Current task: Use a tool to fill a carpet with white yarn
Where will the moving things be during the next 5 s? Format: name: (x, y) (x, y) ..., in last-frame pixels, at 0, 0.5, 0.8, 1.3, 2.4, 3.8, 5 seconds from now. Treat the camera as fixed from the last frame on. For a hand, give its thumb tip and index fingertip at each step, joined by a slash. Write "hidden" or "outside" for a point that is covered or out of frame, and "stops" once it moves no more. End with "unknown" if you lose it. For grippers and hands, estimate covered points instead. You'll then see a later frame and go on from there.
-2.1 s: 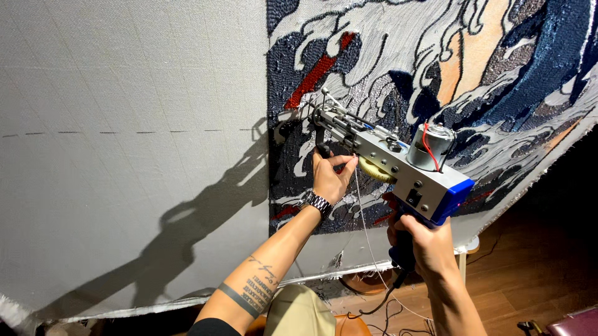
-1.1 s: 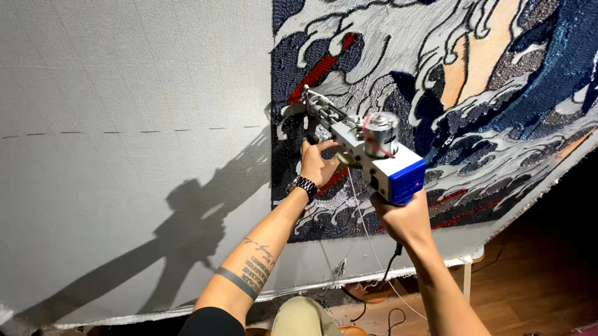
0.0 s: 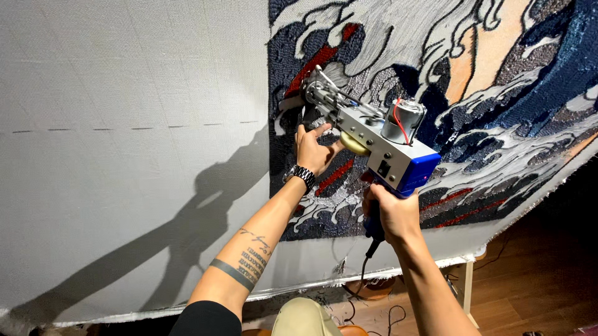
silver and blue tufting gun: (376, 142) (379, 143) (389, 148) (418, 168) (422, 175) (375, 139) (376, 136)
white yarn strand: (353, 204) (349, 201) (365, 205) (372, 221) (370, 224) (356, 222) (354, 194)
left hand: (344, 146)/(330, 129) (344, 139)/(336, 127) (347, 139)/(344, 137) (360, 153)/(340, 143) (370, 155)/(368, 152) (345, 148)/(339, 136) (343, 133)/(334, 122)
right hand: (368, 195)/(370, 206) (371, 193)/(373, 205) (379, 203)/(381, 206) (411, 221)/(409, 222) (416, 230)/(417, 233) (373, 192)/(376, 208) (375, 187)/(375, 204)

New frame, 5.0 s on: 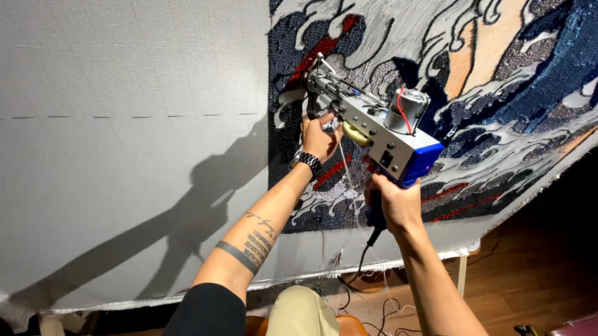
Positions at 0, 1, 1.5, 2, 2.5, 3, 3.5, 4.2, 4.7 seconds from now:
silver and blue tufting gun: (376, 132) (407, 162) (420, 163) (422, 167) (420, 166) (415, 162) (407, 153) (384, 138) (404, 154)
white yarn strand: (352, 189) (359, 219) (365, 213) (363, 216) (360, 220) (359, 220) (356, 218) (348, 209) (350, 213)
left hand: (342, 127)/(334, 116) (355, 143)/(350, 140) (364, 135)/(360, 133) (369, 143)/(368, 141) (367, 154)/(365, 150) (368, 161)/(364, 151) (365, 157)/(358, 146) (351, 145)/(339, 131) (356, 141)/(355, 141)
right hand: (373, 183)/(373, 200) (392, 213)/(392, 210) (397, 218)/(399, 215) (404, 222)/(405, 215) (407, 224)/(406, 212) (405, 219)/(406, 214) (399, 208)/(397, 198) (379, 187)/(377, 204) (391, 200)/(398, 204)

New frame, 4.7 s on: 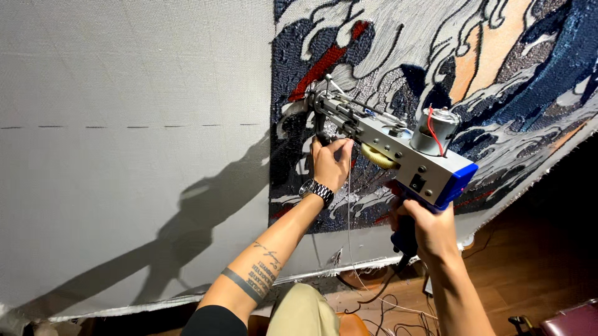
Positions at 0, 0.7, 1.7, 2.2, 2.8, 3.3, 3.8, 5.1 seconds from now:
silver and blue tufting gun: (403, 157) (416, 163) (412, 160) (379, 153) (383, 140) (373, 139) (374, 133) (426, 174)
white yarn strand: (349, 217) (356, 221) (357, 220) (348, 221) (344, 215) (344, 213) hidden (378, 223)
left hand: (351, 144)/(350, 143) (364, 149)/(362, 151) (366, 151)/(361, 148) (346, 143)/(343, 141) (336, 138)/(330, 133) (337, 138)/(326, 126) (343, 130)/(325, 118) (351, 149)/(361, 144)
right hand: (395, 207)/(402, 212) (414, 214)/(414, 196) (409, 219)/(414, 229) (398, 198)/(405, 209) (379, 196)/(375, 186) (372, 199)/(378, 220) (374, 192)/(376, 212) (423, 232)/(413, 211)

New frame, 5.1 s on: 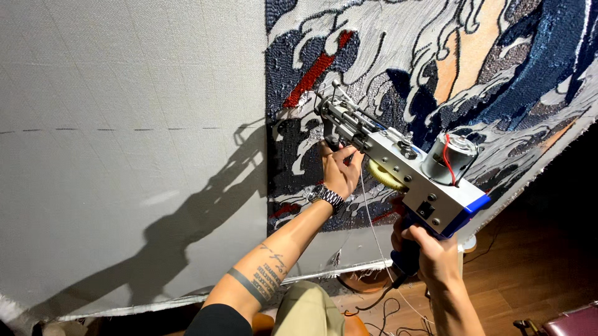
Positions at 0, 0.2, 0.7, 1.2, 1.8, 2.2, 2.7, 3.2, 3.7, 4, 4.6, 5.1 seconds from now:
silver and blue tufting gun: (412, 177) (414, 176) (422, 172) (431, 175) (416, 176) (411, 170) (405, 165) (413, 171) (412, 166) (407, 162) (370, 145) (372, 141)
white yarn strand: (371, 226) (373, 221) (372, 220) (378, 215) (366, 224) (364, 225) (363, 226) (364, 226) (364, 223) (363, 222) (358, 219) (356, 210)
left hand: (343, 155)/(352, 149) (358, 147)/(356, 146) (368, 142)/(364, 141) (372, 141)/(367, 136) (365, 158)/(365, 157) (364, 162)/(361, 158) (363, 162)/(360, 157) (366, 161)/(365, 157) (365, 158)/(364, 157) (363, 157)/(363, 154) (337, 144)/(337, 140) (337, 141)/(327, 133)
right hand: (405, 232)/(396, 212) (405, 231)/(399, 214) (407, 228)/(402, 209) (414, 234)/(404, 205) (407, 227)/(408, 223) (404, 222)/(404, 209) (401, 215)/(398, 201) (407, 223)/(401, 205) (407, 217)/(397, 197) (402, 214)/(400, 195) (375, 195)/(380, 208) (371, 196)/(363, 184)

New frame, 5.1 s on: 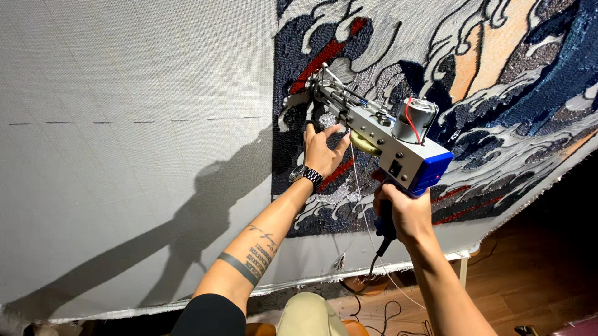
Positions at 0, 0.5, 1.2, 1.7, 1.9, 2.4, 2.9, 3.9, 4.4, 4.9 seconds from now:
silver and blue tufting gun: (385, 140) (388, 135) (410, 156) (433, 174) (441, 175) (441, 173) (438, 174) (423, 166) (398, 145) (387, 138)
white yarn strand: (363, 210) (375, 159) (370, 220) (377, 224) (381, 222) (372, 224) (368, 225) (369, 227) (364, 223) (366, 188)
left hand: (348, 137)/(338, 130) (350, 136)/(338, 124) (360, 144)/(346, 138) (372, 150)/(367, 145) (376, 146)/(371, 142) (382, 151)/(382, 156) (377, 161)/(377, 164) (378, 165)/(374, 159) (363, 153)/(354, 140) (357, 145)/(344, 127)
right hand: (379, 196)/(372, 183) (381, 189)/(378, 189) (401, 205)/(397, 196) (424, 230)/(421, 211) (430, 231)/(425, 207) (429, 233)/(421, 206) (429, 236)/(417, 212) (412, 223)/(414, 214) (391, 195)/(391, 207) (385, 193)/(383, 211)

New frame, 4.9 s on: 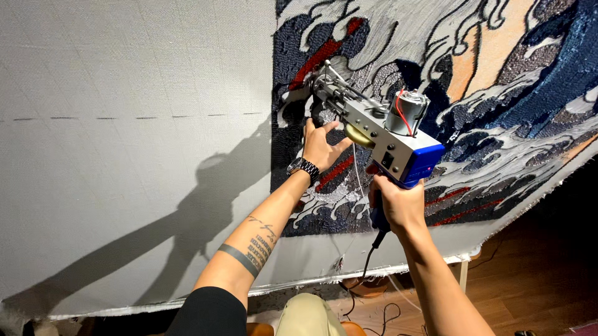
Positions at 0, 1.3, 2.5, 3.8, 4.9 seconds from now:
silver and blue tufting gun: (378, 133) (421, 171) (448, 187) (406, 166) (381, 146)
white yarn strand: (360, 185) (382, 216) (399, 215) (374, 218) hidden
left hand: (351, 142)/(338, 125) (372, 146)/(366, 149) (387, 146)/(369, 118) (367, 157)/(366, 158) (345, 142)/(326, 117)
right hand: (373, 186)/(371, 204) (407, 223)/(408, 224) (428, 246)/(414, 217) (400, 212)/(398, 202) (382, 189)/(385, 192)

